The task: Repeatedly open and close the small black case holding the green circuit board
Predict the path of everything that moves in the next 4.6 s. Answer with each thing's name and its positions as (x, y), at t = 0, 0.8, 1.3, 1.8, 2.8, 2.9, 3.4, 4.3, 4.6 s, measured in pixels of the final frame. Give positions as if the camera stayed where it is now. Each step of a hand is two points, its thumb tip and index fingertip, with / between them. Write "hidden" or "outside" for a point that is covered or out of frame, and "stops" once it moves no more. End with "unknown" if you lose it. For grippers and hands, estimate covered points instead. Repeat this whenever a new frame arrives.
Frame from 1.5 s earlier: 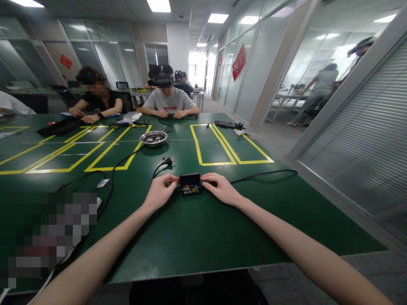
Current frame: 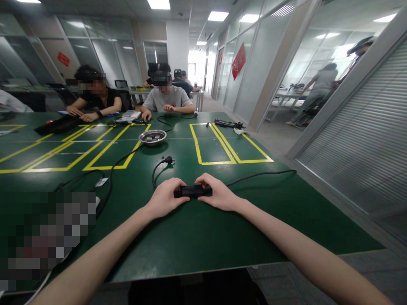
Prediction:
black plastic case lid: (192, 189) (193, 191) (192, 190) (194, 189) (194, 189) (194, 191) (195, 192) (224, 157) (253, 153)
black plastic case base: (193, 195) (193, 195) (193, 194) (194, 195) (194, 195) (194, 196) (196, 197) (223, 161) (252, 156)
left hand: (187, 198)/(185, 191) (192, 197)/(191, 193) (192, 196)/(193, 192) (192, 199)/(194, 183) (190, 199)/(194, 188) (191, 201)/(193, 189) (193, 198)/(190, 194) (188, 192)/(193, 177) (189, 198)/(196, 187)
right hand: (199, 198)/(195, 187) (195, 198)/(193, 191) (194, 196)/(191, 190) (196, 184)/(195, 188) (196, 194)/(193, 188) (197, 196)/(197, 191) (196, 199)/(198, 193) (222, 163)/(220, 151) (248, 155)/(252, 147)

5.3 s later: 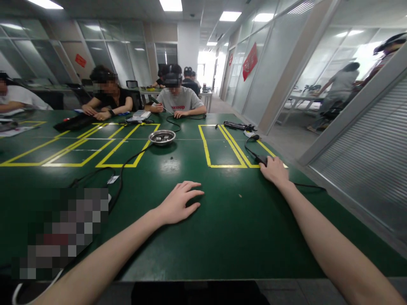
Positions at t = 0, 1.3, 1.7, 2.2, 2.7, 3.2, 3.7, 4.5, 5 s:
black plastic case lid: (265, 162) (271, 159) (272, 160) (210, 174) (202, 192) (198, 186) stops
black plastic case base: hidden (265, 162) (264, 165) (210, 191) (203, 218) (200, 212) stops
green circuit board with power cord: hidden (269, 160) (272, 162) (217, 181) (204, 201) (200, 200) (199, 197) (198, 208) (199, 207)
left hand: (198, 204)/(206, 196) (198, 205)/(204, 201) (198, 205)/(203, 201) (198, 199)/(203, 185) (197, 213)/(202, 196) (198, 208)/(202, 195) (188, 197)/(190, 192) (183, 210)/(185, 211) (185, 208)/(186, 214)
right hand: (259, 162)/(264, 161) (259, 161)/(266, 160) (266, 161)/(271, 160) (212, 186)/(208, 179) (215, 203)/(209, 193) (211, 200)/(209, 201) (209, 197)/(208, 199) (211, 209)/(210, 210) (210, 214)/(211, 213)

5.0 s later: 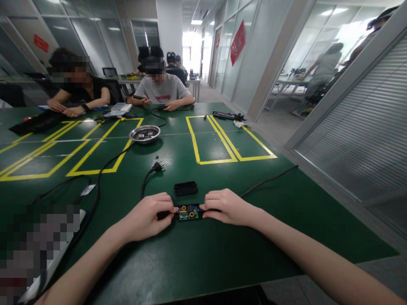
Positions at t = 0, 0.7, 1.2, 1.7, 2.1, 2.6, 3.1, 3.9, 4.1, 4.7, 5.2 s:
black plastic case lid: (186, 188) (186, 188) (186, 188) (187, 193) (188, 199) (189, 202) (191, 204) (194, 209) (195, 210) (196, 211) (236, 149)
black plastic case base: (189, 214) (190, 214) (188, 208) (188, 208) (188, 208) (189, 209) (191, 210) (194, 215) (194, 215) (196, 217) (235, 154)
left hand: (174, 214)/(176, 220) (174, 213)/(175, 220) (172, 194)/(174, 192) (175, 195)/(176, 197) (172, 202)/(174, 204) (181, 206)/(183, 201) (195, 212)/(179, 210) (199, 217)/(182, 213) (200, 219)/(182, 214) (198, 214)/(184, 213) (185, 206)/(191, 196)
right hand: (201, 216)/(203, 214) (203, 215)/(205, 215) (201, 193)/(201, 196) (198, 193)/(198, 191) (201, 204)/(197, 198) (196, 210)/(191, 198) (193, 218)/(192, 205) (194, 220)/(197, 212) (196, 222)/(195, 212) (192, 228)/(187, 208) (236, 154)/(237, 147)

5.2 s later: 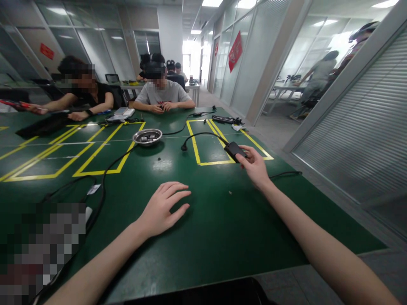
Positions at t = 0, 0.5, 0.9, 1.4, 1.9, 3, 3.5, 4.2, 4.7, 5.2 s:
black plastic case lid: (235, 151) (249, 155) (250, 152) (252, 149) (255, 153) (254, 153) (240, 155) (190, 190) (186, 185) (186, 186)
black plastic case base: (233, 155) (247, 158) (248, 156) (248, 157) (248, 157) (250, 158) (235, 161) (193, 214) stops
green circuit board with power cord: (189, 204) (189, 204) (189, 204) (189, 204) (189, 204) (254, 155) (241, 158) (195, 197) (192, 197) (191, 196)
left hand: (187, 204)/(192, 195) (191, 211)/(196, 210) (190, 212)/(195, 211) (190, 212)/(195, 212) (191, 212)/(195, 212) (191, 212)/(194, 214) (190, 213)/(194, 215) (185, 212)/(191, 190) (184, 214)/(191, 186) (181, 198)/(185, 182)
right hand: (234, 155)/(235, 149) (245, 157)/(246, 153) (245, 156)/(251, 150) (253, 151)/(254, 150) (258, 152)/(257, 151) (249, 155)/(252, 151) (236, 161)/(235, 155) (194, 203)/(187, 193) (193, 202)/(189, 195) (196, 192)/(193, 189)

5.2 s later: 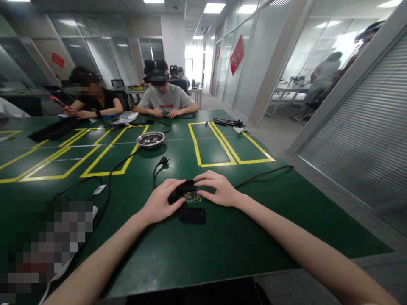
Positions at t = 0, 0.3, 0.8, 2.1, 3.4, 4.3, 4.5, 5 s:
green circuit board with power cord: (193, 197) (192, 197) (190, 196) (188, 194) (188, 190) (189, 196) (189, 201) (189, 207)
left hand: (183, 198)/(186, 183) (176, 197)/(175, 197) (176, 198)/(175, 199) (172, 195)/(174, 196) (174, 193)/(172, 195) (175, 196)/(172, 199) (175, 200)/(172, 203) (175, 206)/(171, 208)
right hand: (197, 193)/(194, 190) (199, 211)/(204, 203) (197, 208)/(203, 208) (196, 214)/(193, 194) (204, 189)/(213, 189) (203, 191)/(212, 198) (205, 195)/(213, 201) (204, 201)/(213, 204)

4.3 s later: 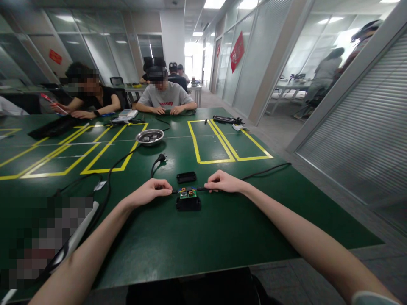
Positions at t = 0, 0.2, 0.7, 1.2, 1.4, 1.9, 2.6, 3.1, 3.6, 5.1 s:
black plastic case lid: (186, 177) (186, 177) (186, 177) (186, 177) (186, 177) (186, 177) (186, 177) (187, 177) (187, 182) (187, 188)
black plastic case base: (189, 204) (189, 204) (189, 204) (189, 203) (189, 202) (189, 201) (188, 194) stops
green circuit board with power cord: (188, 192) (188, 197) (188, 203) (188, 201) (188, 201) (188, 199) (188, 192) stops
left hand: (174, 192)/(171, 196) (174, 196)/(171, 199) (174, 202)/(170, 204) (175, 200)/(170, 202) (175, 202)/(169, 203) (176, 202)/(169, 204) (173, 193)/(172, 197) (174, 186)/(180, 182) (179, 193)/(182, 189) (177, 193)/(178, 188)
right hand: (202, 188)/(211, 194) (203, 191)/(212, 197) (203, 197)/(212, 200) (202, 195)/(211, 198) (203, 197)/(212, 198) (203, 200)/(212, 199) (197, 191)/(213, 190) (198, 181)/(193, 177) (196, 185)/(194, 186) (199, 189)/(197, 187)

